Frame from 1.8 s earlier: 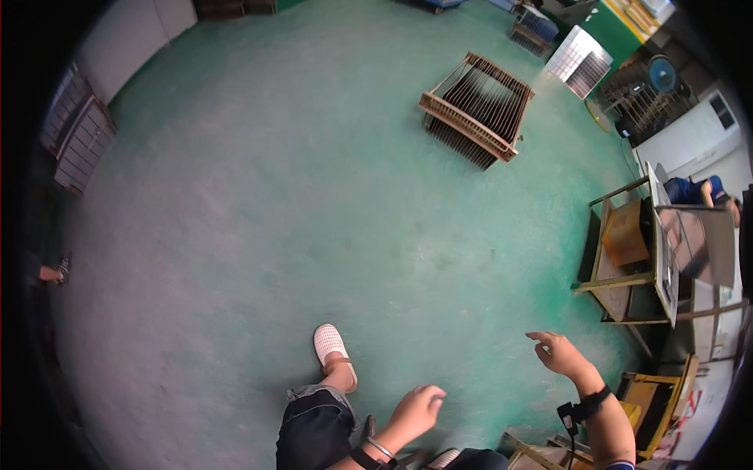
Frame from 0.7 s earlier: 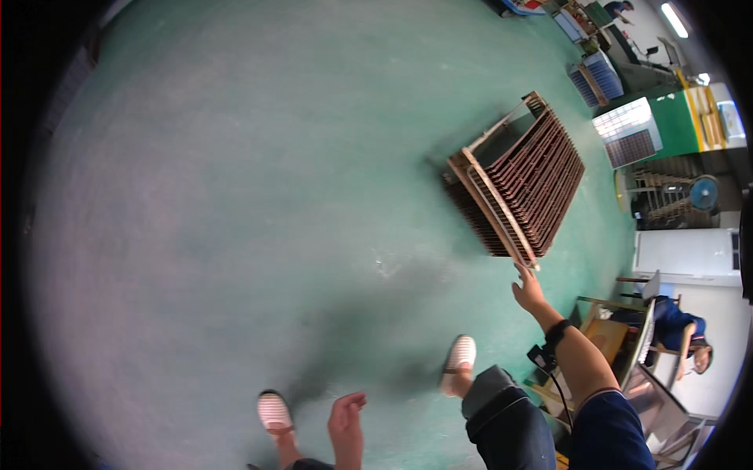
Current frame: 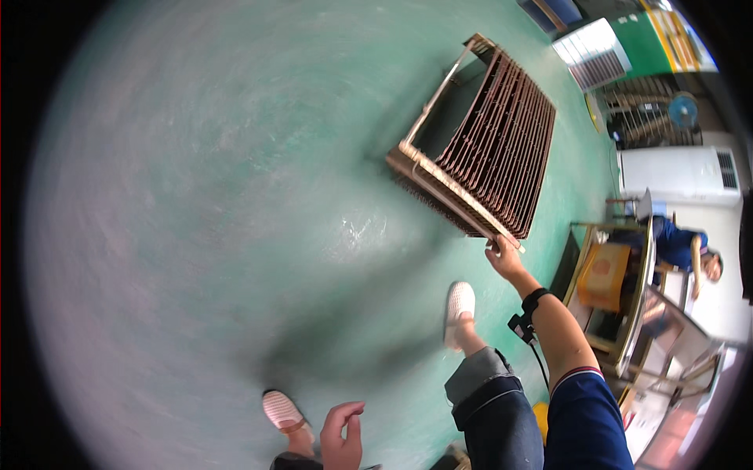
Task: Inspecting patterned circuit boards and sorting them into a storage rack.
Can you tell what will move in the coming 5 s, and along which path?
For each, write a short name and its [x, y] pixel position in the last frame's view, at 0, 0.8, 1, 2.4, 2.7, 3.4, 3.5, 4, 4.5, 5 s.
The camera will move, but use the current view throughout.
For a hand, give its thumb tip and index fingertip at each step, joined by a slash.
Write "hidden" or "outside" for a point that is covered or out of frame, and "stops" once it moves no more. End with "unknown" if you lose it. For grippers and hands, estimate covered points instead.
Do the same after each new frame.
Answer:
slotted metal board rack: [479, 141] [427, 261] [435, 287] [411, 390] stops
black patterned circuit board: hidden hidden hidden hidden hidden hidden hidden hidden [450, 353] [481, 421]
left hand: [359, 416]/[359, 405] outside/[399, 466] outside/[417, 469] unknown
right hand: [486, 251]/[489, 243] [413, 360]/[419, 358] [413, 382]/[419, 381] unknown

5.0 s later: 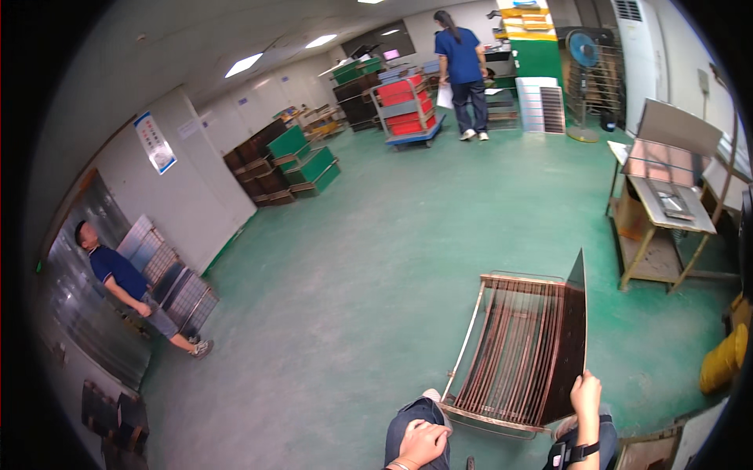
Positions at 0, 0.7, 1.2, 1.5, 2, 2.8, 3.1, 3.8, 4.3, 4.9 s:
black patterned circuit board: [569, 341] [615, 413] [642, 435] [648, 438] [655, 438] stops
black patterned circuit board: hidden hidden hidden hidden hidden hidden hidden [591, 369] [618, 420] [652, 407]
left hand: [447, 433]/[448, 431] [442, 427]/[444, 427] [441, 427]/[439, 422] [441, 426]/[439, 421] [484, 412]/[488, 416] [539, 408]/[538, 397] [536, 413]/[531, 408] [516, 410]/[524, 400] outside/[519, 457] [505, 465]/[523, 439]
right hand: [580, 379]/[582, 378] [619, 451]/[621, 440] [646, 468]/[646, 459] outside/[647, 459] [586, 443]/[583, 460] [607, 468]/[620, 451] [606, 469]/[616, 455] [612, 450]/[619, 434] outside/[631, 450] outside/[660, 456]

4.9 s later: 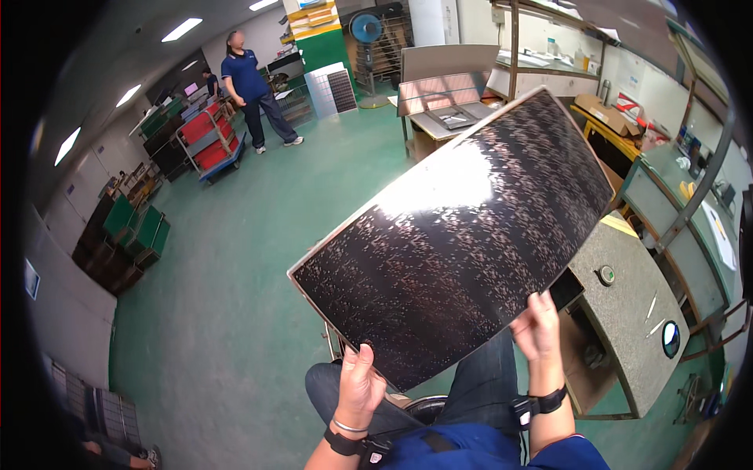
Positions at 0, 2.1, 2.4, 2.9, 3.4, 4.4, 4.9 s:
black patterned circuit board: [459, 241] [704, 262] [676, 284] [666, 284] [658, 282] [504, 282] [482, 315]
left hand: [365, 345]/[366, 320] [430, 340]/[441, 332] [430, 338]/[441, 332] [431, 339]/[443, 330] [433, 339]/[446, 331] [356, 319]/[356, 300] [316, 326]/[325, 313]
right hand: [533, 292]/[527, 275] [690, 347]/[697, 332] [665, 342]/[669, 324] [655, 337]/[657, 321] [649, 334]/[652, 319] [632, 318]/[627, 304] [613, 331]/[614, 324]

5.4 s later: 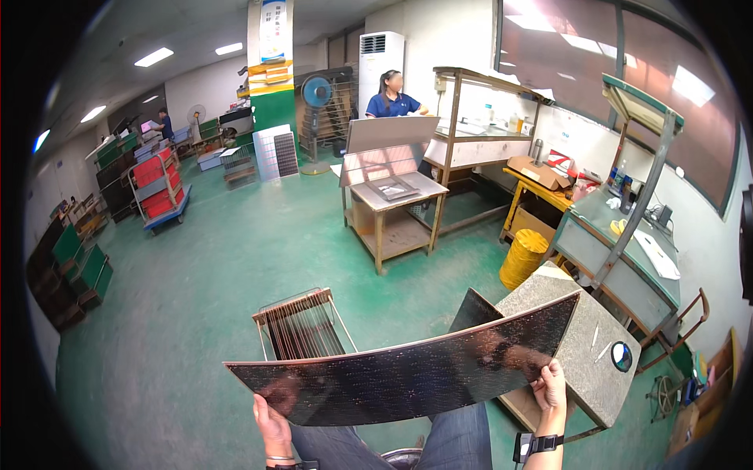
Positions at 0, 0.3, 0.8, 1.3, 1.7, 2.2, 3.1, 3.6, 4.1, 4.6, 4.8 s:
black patterned circuit board: [418, 376] [408, 378] [400, 379] [398, 369] [409, 379] [393, 382] [379, 385] [382, 395] [395, 395] [392, 382] [393, 380]
left hand: [254, 395]/[266, 383] [247, 398]/[257, 386] [240, 401]/[250, 389] [243, 398]/[250, 390] [251, 400]/[257, 393] [231, 421]/[232, 413] [218, 427]/[222, 420] [223, 426]/[226, 405] [249, 420]/[260, 407] [278, 413]/[280, 396] [284, 412]/[287, 395]
right hand: [545, 367]/[543, 360] [535, 372]/[534, 364] [524, 381]/[527, 372] [524, 385]/[524, 376] [537, 369]/[526, 372] [509, 356]/[497, 362] [496, 355]/[488, 352] [511, 327]/[498, 317] [523, 358]/[511, 348] [547, 347]/[531, 339] [528, 352]/[515, 345]

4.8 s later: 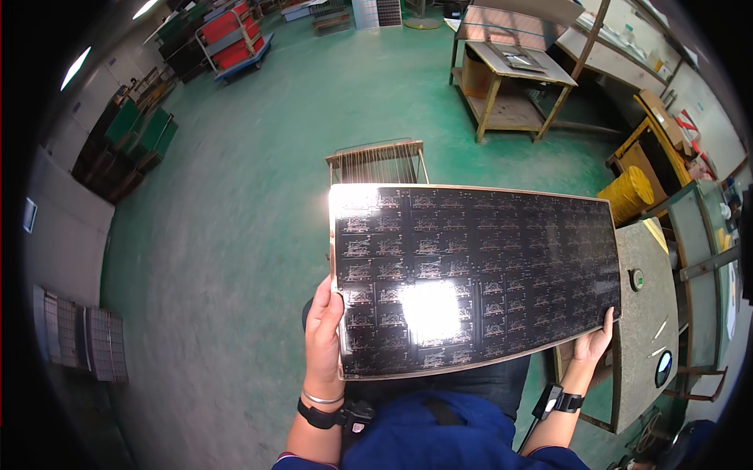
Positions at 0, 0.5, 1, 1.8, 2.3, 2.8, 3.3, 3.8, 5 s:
black patterned circuit board: [480, 278] [475, 284] [473, 286] [468, 289] [467, 282] [467, 274] [470, 266] [471, 257] [476, 250]
left hand: [335, 292]/[344, 268] [333, 295]/[345, 275] [330, 297]/[344, 279] [319, 299]/[327, 281] unknown
right hand: [612, 308]/[604, 291] [611, 304]/[601, 289] [610, 302]/[599, 287] [608, 300]/[599, 285] [605, 302]/[596, 286] [605, 305]/[597, 287] [601, 310]/[597, 292] [589, 317]/[593, 289] [567, 332]/[578, 287]

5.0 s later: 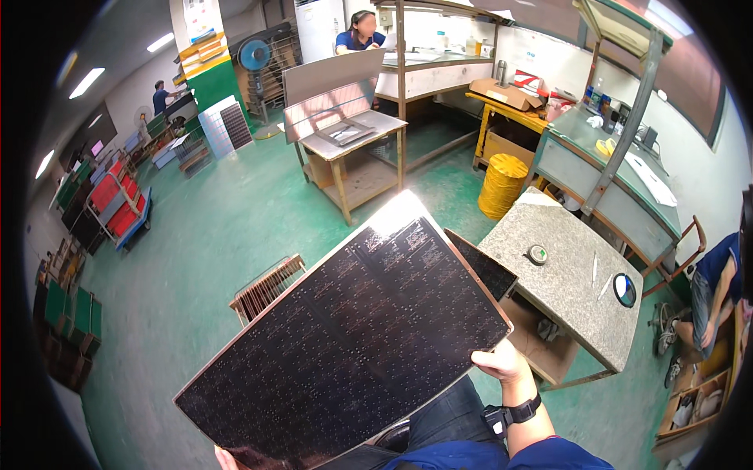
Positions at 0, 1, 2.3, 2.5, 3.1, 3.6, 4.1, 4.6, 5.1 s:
black patterned circuit board: [351, 341] [354, 345] [345, 357] [353, 375] [380, 390] [385, 388] [388, 387] [377, 388] [291, 347]
left hand: [224, 450]/[224, 436] [224, 451]/[227, 437] [217, 458]/[212, 443] [217, 460]/[210, 446] [243, 440]/[235, 432] [248, 438]/[240, 431] [250, 434]/[246, 428] [250, 436]/[229, 419] [310, 418]/[301, 395]
right hand: [472, 358]/[465, 314] [468, 361]/[456, 323] [493, 319]/[473, 305] [493, 305]/[489, 289] [484, 265]/[461, 270] [494, 281]/[469, 283] [501, 280]/[476, 278] [512, 284]/[485, 277] [407, 365]/[395, 340]

